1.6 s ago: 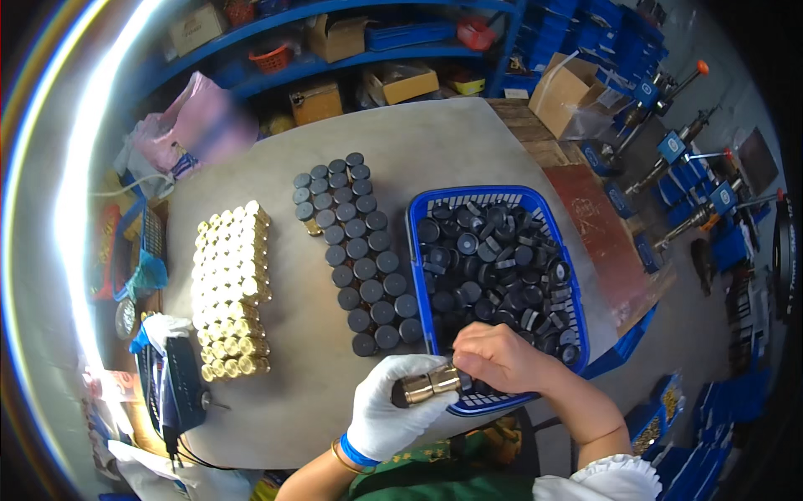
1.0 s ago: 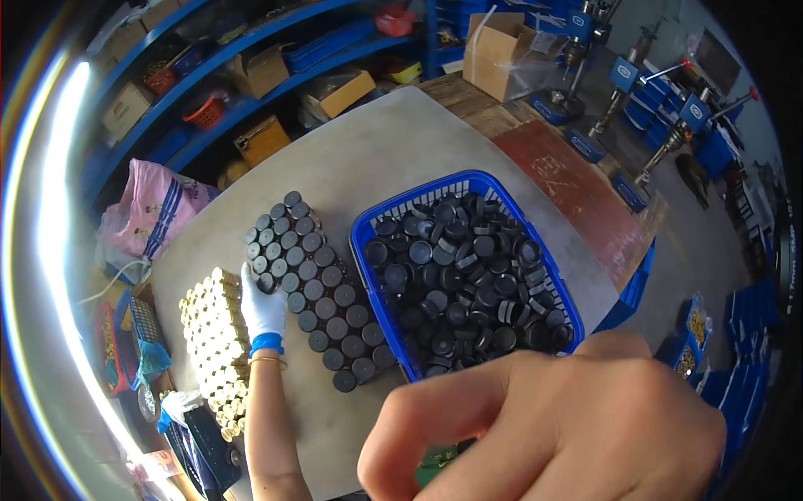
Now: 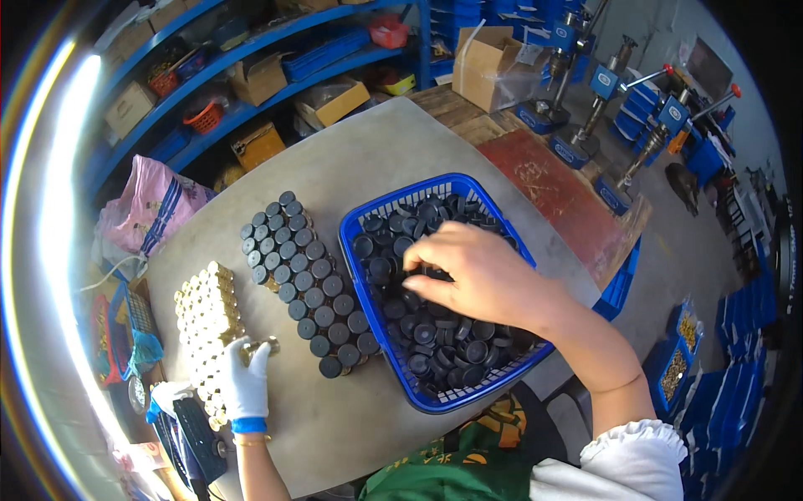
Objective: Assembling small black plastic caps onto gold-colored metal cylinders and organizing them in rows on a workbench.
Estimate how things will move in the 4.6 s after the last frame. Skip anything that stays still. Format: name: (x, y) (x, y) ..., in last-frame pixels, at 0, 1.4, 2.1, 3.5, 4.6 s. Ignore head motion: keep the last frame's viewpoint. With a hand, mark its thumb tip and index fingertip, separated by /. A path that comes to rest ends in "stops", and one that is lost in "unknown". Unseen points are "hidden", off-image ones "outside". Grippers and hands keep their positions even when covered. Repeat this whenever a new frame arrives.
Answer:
gold metal cylinder: (258, 348) (391, 389) (360, 376) (376, 381) (275, 299)
black plastic cap: (424, 269) (426, 379) (367, 369) (346, 389) hidden
black plastic cap: hidden hidden (391, 281) (395, 373) (265, 288)
left hand: (255, 353)/(247, 348) (412, 394)/(396, 370) (394, 376)/(356, 344) (396, 387)/(364, 361) (249, 329)/(206, 301)
right hand: (418, 299)/(422, 281) (419, 377)/(419, 373) (390, 294)/(396, 280) (397, 385)/(403, 357) (398, 300)/(390, 274)

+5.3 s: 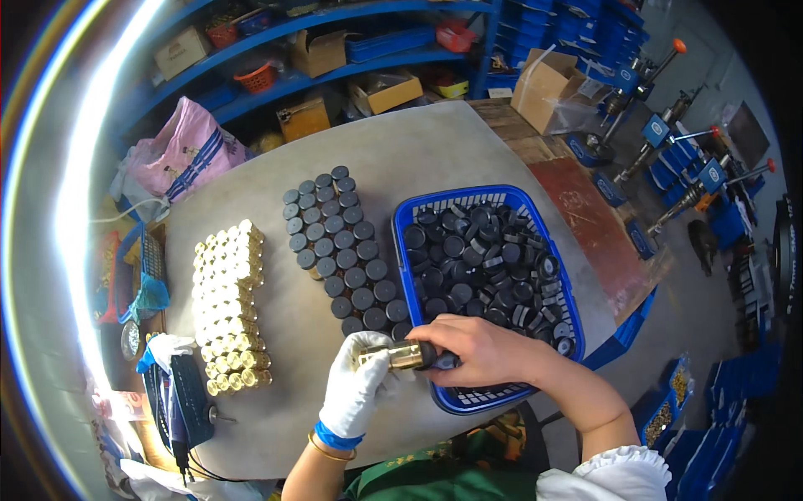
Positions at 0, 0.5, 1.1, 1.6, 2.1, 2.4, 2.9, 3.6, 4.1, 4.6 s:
gold metal cylinder: (391, 357) (408, 365) (417, 371) (402, 359) (407, 358) (409, 364) (403, 365) (408, 380) (308, 297) (322, 292)
black plastic cap: (427, 354) (440, 362) (452, 365) (414, 354) (378, 362) (379, 370) (374, 372) (378, 386) hidden hidden
black plastic cap: hidden hidden hidden (444, 278) (438, 355) (438, 357) (435, 360) (440, 373) (301, 287) (313, 279)
left hand: (374, 345)/(381, 341) (424, 367)/(418, 354) (441, 382)/(427, 357) (435, 368)/(403, 322) (419, 358)/(396, 344) (422, 365)/(396, 347) (419, 369)/(392, 346) (435, 392)/(406, 352) (320, 296)/(283, 263) (272, 274)/(239, 238)
right hand: (434, 371)/(418, 332) (447, 382)/(433, 345) (447, 378)/(450, 354) (443, 286)/(442, 266) (447, 376)/(434, 334) (444, 378)/(432, 340) (441, 381)/(437, 345) (432, 363)/(447, 374) (463, 288)/(474, 265) (460, 282)/(472, 255)

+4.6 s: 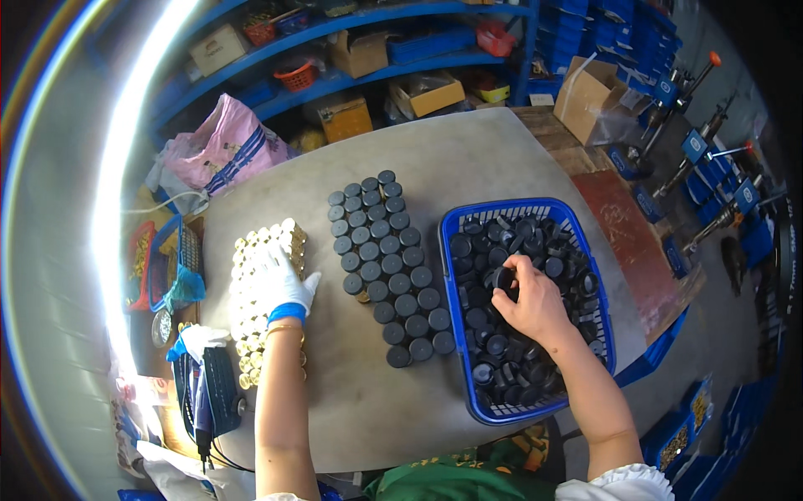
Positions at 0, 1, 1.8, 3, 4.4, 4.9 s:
gold metal cylinder: (284, 257) (442, 374) (459, 399) (446, 375) (465, 393) (457, 394)
black plastic cap: (506, 279) (480, 372) (492, 392) (416, 376) (433, 399) (424, 396)
black plastic cap: hidden hidden hidden (479, 376) (499, 383) (491, 391)
left hand: (309, 275)/(277, 238) (449, 373)/(444, 359) (478, 411)/(460, 379) (456, 375)/(437, 361) (482, 404)/(454, 370) (475, 401)/(451, 368)
right hand: (498, 293)/(511, 267) (477, 395)/(469, 350) (483, 374)/(489, 371) (482, 393)/(479, 360) (487, 403)/(486, 366) (485, 415)/(487, 385)

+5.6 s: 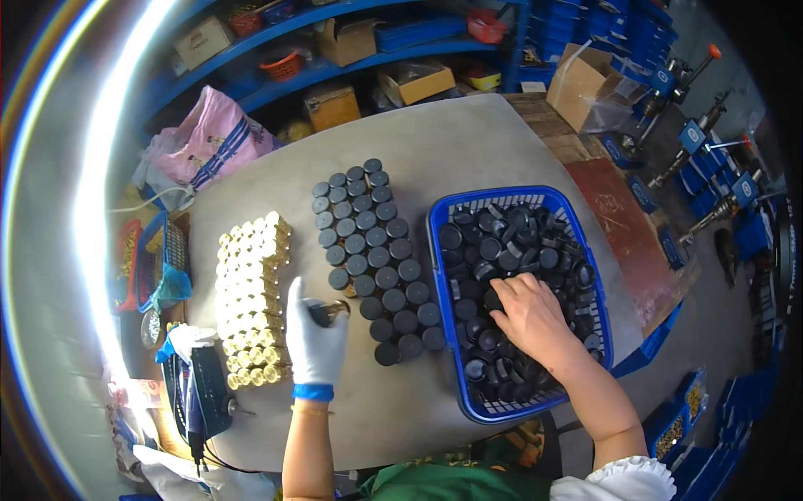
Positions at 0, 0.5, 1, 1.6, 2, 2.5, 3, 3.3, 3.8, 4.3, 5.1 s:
gold metal cylinder: (334, 311) (353, 310) (353, 310) (353, 310) (353, 310) (353, 310) (353, 310) (353, 310) (353, 310) (353, 310) hidden
black plastic cap: (319, 316) (343, 299) stops
gold metal cylinder: hidden hidden (276, 255) (435, 383) (442, 398) (451, 415) (448, 413) (438, 390) (441, 393) (443, 403) (348, 333)
black plastic cap: hidden (492, 306) (483, 295) (468, 377) (474, 389) (485, 413) (468, 407) (403, 380) (409, 393) (410, 399) hidden
black plastic cap: hidden hidden hidden hidden hidden hidden hidden (489, 340) (475, 395) (476, 404) (350, 320)
left hand: (340, 319)/(301, 284) (300, 271)/(272, 241) (294, 271)/(277, 250) (452, 385)/(441, 366) (460, 397)/(448, 378) (466, 419)/(459, 400) (467, 422)/(452, 388) (452, 393)/(421, 352) (455, 396)/(431, 372) (461, 408)/(436, 376) (358, 337)/(324, 294)
right hand: (495, 315)/(495, 287) (492, 316)/(495, 289) (482, 307)/(491, 276) (477, 399)/(463, 355) (481, 413)/(470, 376) (476, 425)/(483, 400) (490, 355)/(488, 341) (491, 362)/(489, 330) (481, 410)/(469, 372) (469, 412)/(476, 384) (474, 323)/(467, 299)

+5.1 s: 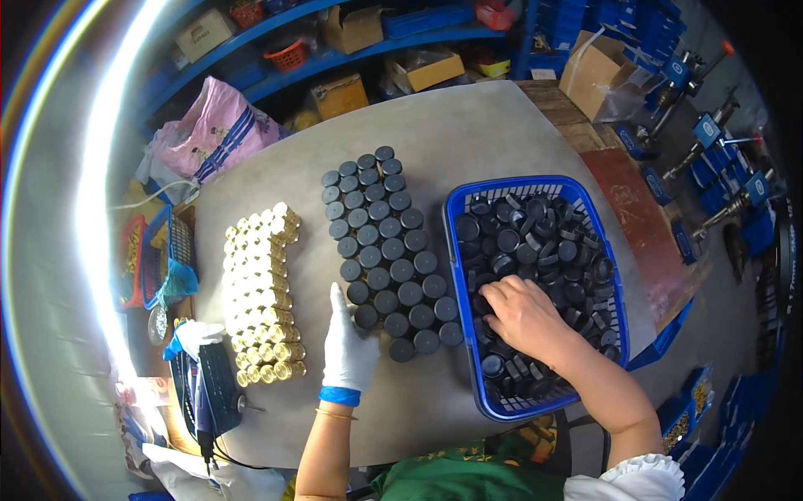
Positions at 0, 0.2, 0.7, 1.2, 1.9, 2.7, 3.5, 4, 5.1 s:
gold metal cylinder: hidden hidden (278, 226) (443, 369) (454, 393) (469, 412) (446, 379) (451, 385) (459, 403)
black plastic cap: hidden (485, 305) (493, 291) (481, 367) (488, 396) (503, 412) (411, 379) (419, 386) (426, 408)
black plastic cap: hidden hidden hidden hidden hidden hidden (484, 369) (484, 386) (494, 395)
left hand: (372, 332)/(338, 288) (324, 284)/(298, 251) (297, 245)/(283, 213) (443, 367)/(442, 353) (466, 394)/(466, 387) (486, 419)/(480, 398) (456, 381)/(433, 354) (464, 389)/(441, 370) (480, 415)/(451, 384)
right hand: (492, 318)/(485, 293) (493, 320)/(488, 293) (493, 309)/(493, 276) (485, 388)/(473, 344) (498, 414)/(485, 397) (500, 420)/(512, 399) (497, 381)/(484, 345) (492, 402)/(486, 380) (491, 421)/(499, 386)

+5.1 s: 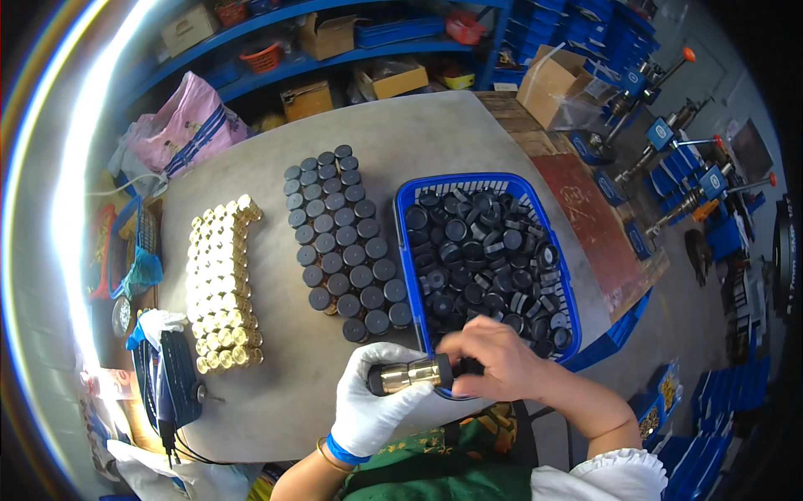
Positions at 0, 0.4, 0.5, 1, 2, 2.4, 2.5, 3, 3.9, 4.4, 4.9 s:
gold metal cylinder: (409, 376) (399, 386) (341, 359) (332, 336) hidden hidden hidden hidden hidden hidden hidden
black plastic cap: (376, 381) (363, 392) (312, 376) hidden hidden hidden hidden hidden hidden hidden hidden
black plastic cap: (444, 369) (434, 378) (369, 343) (331, 324) stops
gold metal cylinder: hidden hidden hidden hidden (346, 307) (407, 365) (411, 368) (423, 388) (429, 406) (427, 371) (418, 382)
black plastic cap: hidden hidden hidden (443, 347) (431, 321) (442, 364) (444, 368) (458, 382) (458, 397) (394, 372) (388, 386)
black plastic cap: hidden hidden hidden hidden hidden hidden hidden hidden hidden (458, 358) (448, 378)
left hand: (430, 387)/(401, 357) (411, 396)/(379, 358) (356, 368)/(320, 333) (335, 340)/(292, 292) (344, 296)/(342, 299) (426, 365)/(414, 350) (427, 367)/(414, 353) (444, 392)/(431, 372) (449, 420)/(433, 387) (432, 373)/(414, 357) (435, 389)/(408, 367)
right hand: (442, 393)/(447, 359) (442, 346)/(444, 383) (449, 335)/(447, 338) (454, 360)/(442, 338) (434, 347)/(429, 307) (448, 386)/(439, 344) (450, 385)/(442, 346) (459, 400)/(451, 371) (481, 355)/(481, 344) (466, 367)/(454, 339) (453, 400)/(442, 359)

